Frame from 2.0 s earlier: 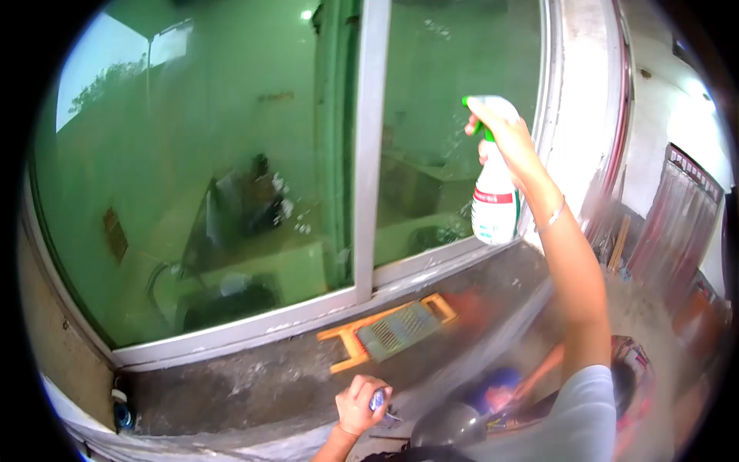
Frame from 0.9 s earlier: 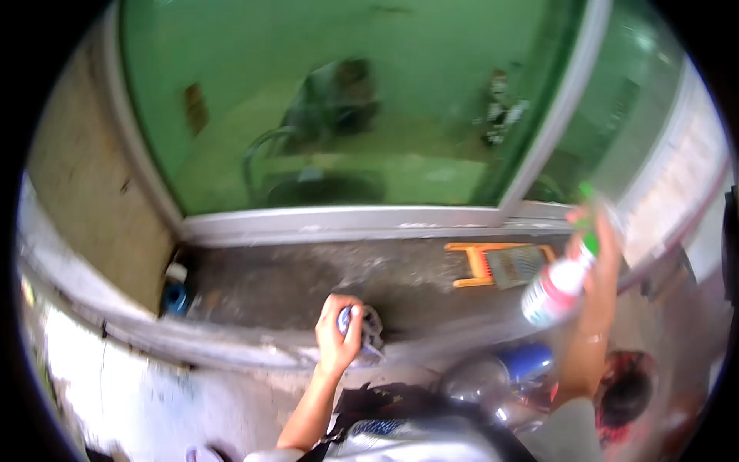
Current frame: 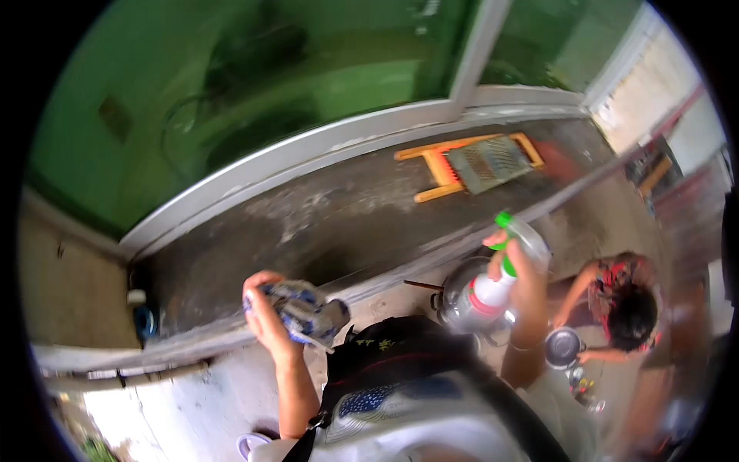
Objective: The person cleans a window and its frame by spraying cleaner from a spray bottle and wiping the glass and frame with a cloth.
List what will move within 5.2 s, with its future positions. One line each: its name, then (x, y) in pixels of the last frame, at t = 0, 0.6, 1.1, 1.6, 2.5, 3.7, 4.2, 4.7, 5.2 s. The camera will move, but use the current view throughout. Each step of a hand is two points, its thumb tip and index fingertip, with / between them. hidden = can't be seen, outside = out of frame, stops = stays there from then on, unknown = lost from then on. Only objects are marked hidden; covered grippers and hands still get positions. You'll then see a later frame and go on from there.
white spray bottle with green trigger: (491, 286) (600, 174) (583, 154) stops
blue and white cloth: (303, 312) (361, 305) (300, 302) (163, 264) (165, 256) (329, 194) (384, 185) (413, 194) (277, 237)
green glass sliding window pane: (248, 87) (248, 87) (248, 87) (255, 71) (287, 60) (464, 22) (526, 33) (504, 53) (504, 53)
left hand: (247, 287)/(273, 275) (293, 280)/(321, 271) (237, 256)/(242, 254) (103, 224)/(96, 227) (119, 215)/(106, 214) (386, 119)/(342, 84) (448, 118)/(410, 74) (414, 149)/(400, 129) (194, 262)/(192, 195)
right hand: (512, 237)/(502, 221) (624, 135)/(622, 131) (591, 127)/(595, 123) (578, 180)/(577, 179) (541, 175)/(537, 180) (537, 174)/(535, 178) (536, 177)/(533, 181) (537, 192)/(532, 197) (490, 203)/(487, 208)

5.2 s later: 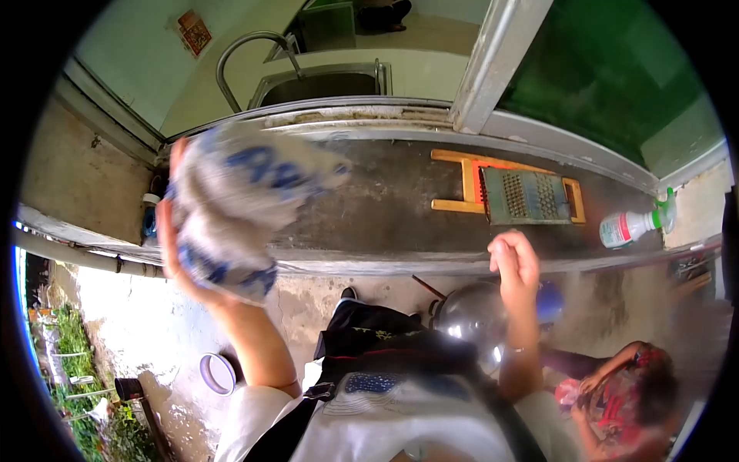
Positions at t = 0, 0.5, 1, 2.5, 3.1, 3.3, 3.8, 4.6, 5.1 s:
white spray bottle with green trigger: (634, 225) (634, 225) (634, 225) (634, 225) (602, 202) (534, 194) (226, 191) (226, 196) (223, 197)
blue and white cloth: (242, 202) (215, 202) (262, 190) (212, 246) (215, 246) (200, 241) (114, 227) (58, 234) (58, 234)
left hand: (157, 208)/(182, 145) (176, 202)/(215, 155) (221, 223)/(215, 171) (181, 236)/(189, 221) (190, 244)/(191, 229) (177, 236)/(179, 219) (117, 212)/(112, 200) (52, 257)/(57, 278) (63, 266)/(62, 278)
right hand: (498, 241)/(494, 245) (332, 245)/(346, 207) (280, 200)/(286, 178) (597, 206)/(625, 231) (618, 161)/(626, 154) (556, 146)/(577, 119) (217, 160)/(225, 127) (218, 172)/(219, 146) (213, 180)/(216, 154)

